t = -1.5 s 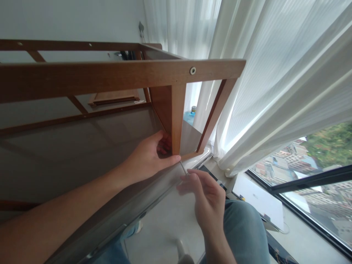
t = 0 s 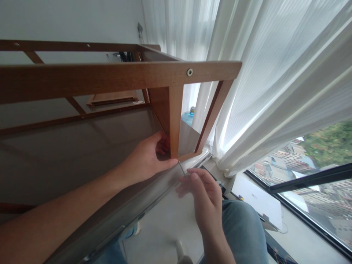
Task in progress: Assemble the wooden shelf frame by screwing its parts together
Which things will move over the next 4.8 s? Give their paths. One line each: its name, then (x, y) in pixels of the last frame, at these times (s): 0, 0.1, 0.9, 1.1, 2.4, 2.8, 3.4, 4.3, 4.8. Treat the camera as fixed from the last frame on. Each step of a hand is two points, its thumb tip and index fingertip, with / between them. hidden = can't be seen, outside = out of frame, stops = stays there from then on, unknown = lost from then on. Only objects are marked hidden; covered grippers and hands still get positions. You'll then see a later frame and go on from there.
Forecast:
small metal hex key: (182, 169) (182, 169) (182, 170) (182, 170) (183, 170) (189, 171) (194, 182) (213, 174) (224, 144)
left hand: (178, 160)/(173, 146) (177, 161)/(173, 147) (177, 160)/(173, 147) (177, 161)/(172, 148) (176, 160)/(176, 145) (180, 162)/(175, 142) (87, 89)/(77, 77) (207, 58)/(183, 91) (181, 62)/(184, 61)
right hand: (193, 172)/(188, 172) (193, 172)/(188, 172) (191, 173)/(187, 172) (192, 173)/(189, 171) (188, 178)/(183, 175) (198, 183)/(195, 173) (200, 186)/(191, 186) (217, 187)/(207, 173) unknown

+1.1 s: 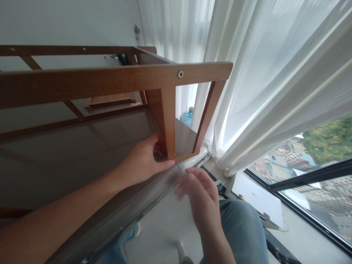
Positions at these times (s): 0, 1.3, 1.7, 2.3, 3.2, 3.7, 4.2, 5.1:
small metal hex key: (180, 170) (181, 171) (186, 172) (191, 182) (209, 174) (218, 144) (236, 81) (196, 67)
left hand: (174, 162)/(170, 148) (173, 161)/(173, 145) (177, 163)/(172, 143) (78, 94)/(69, 82) (196, 60)/(176, 92) (170, 65)/(176, 63) (173, 59)/(180, 61) (170, 50)/(178, 53)
right hand: (190, 173)/(186, 171) (185, 179)/(181, 175) (195, 183)/(193, 173) (197, 186)/(188, 186) (213, 186)/(204, 173) unknown

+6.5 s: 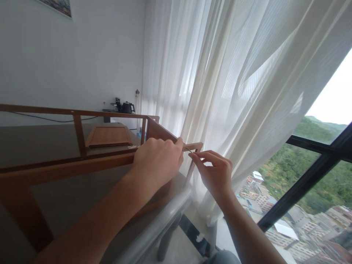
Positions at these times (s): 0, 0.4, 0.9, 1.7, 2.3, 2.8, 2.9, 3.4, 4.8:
right hand: (193, 154)/(192, 156) (192, 154)/(192, 159) (192, 154)/(191, 159) (191, 152)/(190, 162) (191, 152)/(190, 163) (191, 153)/(189, 159) (190, 152)/(189, 160) (189, 151)/(190, 166) (190, 149)/(190, 166)

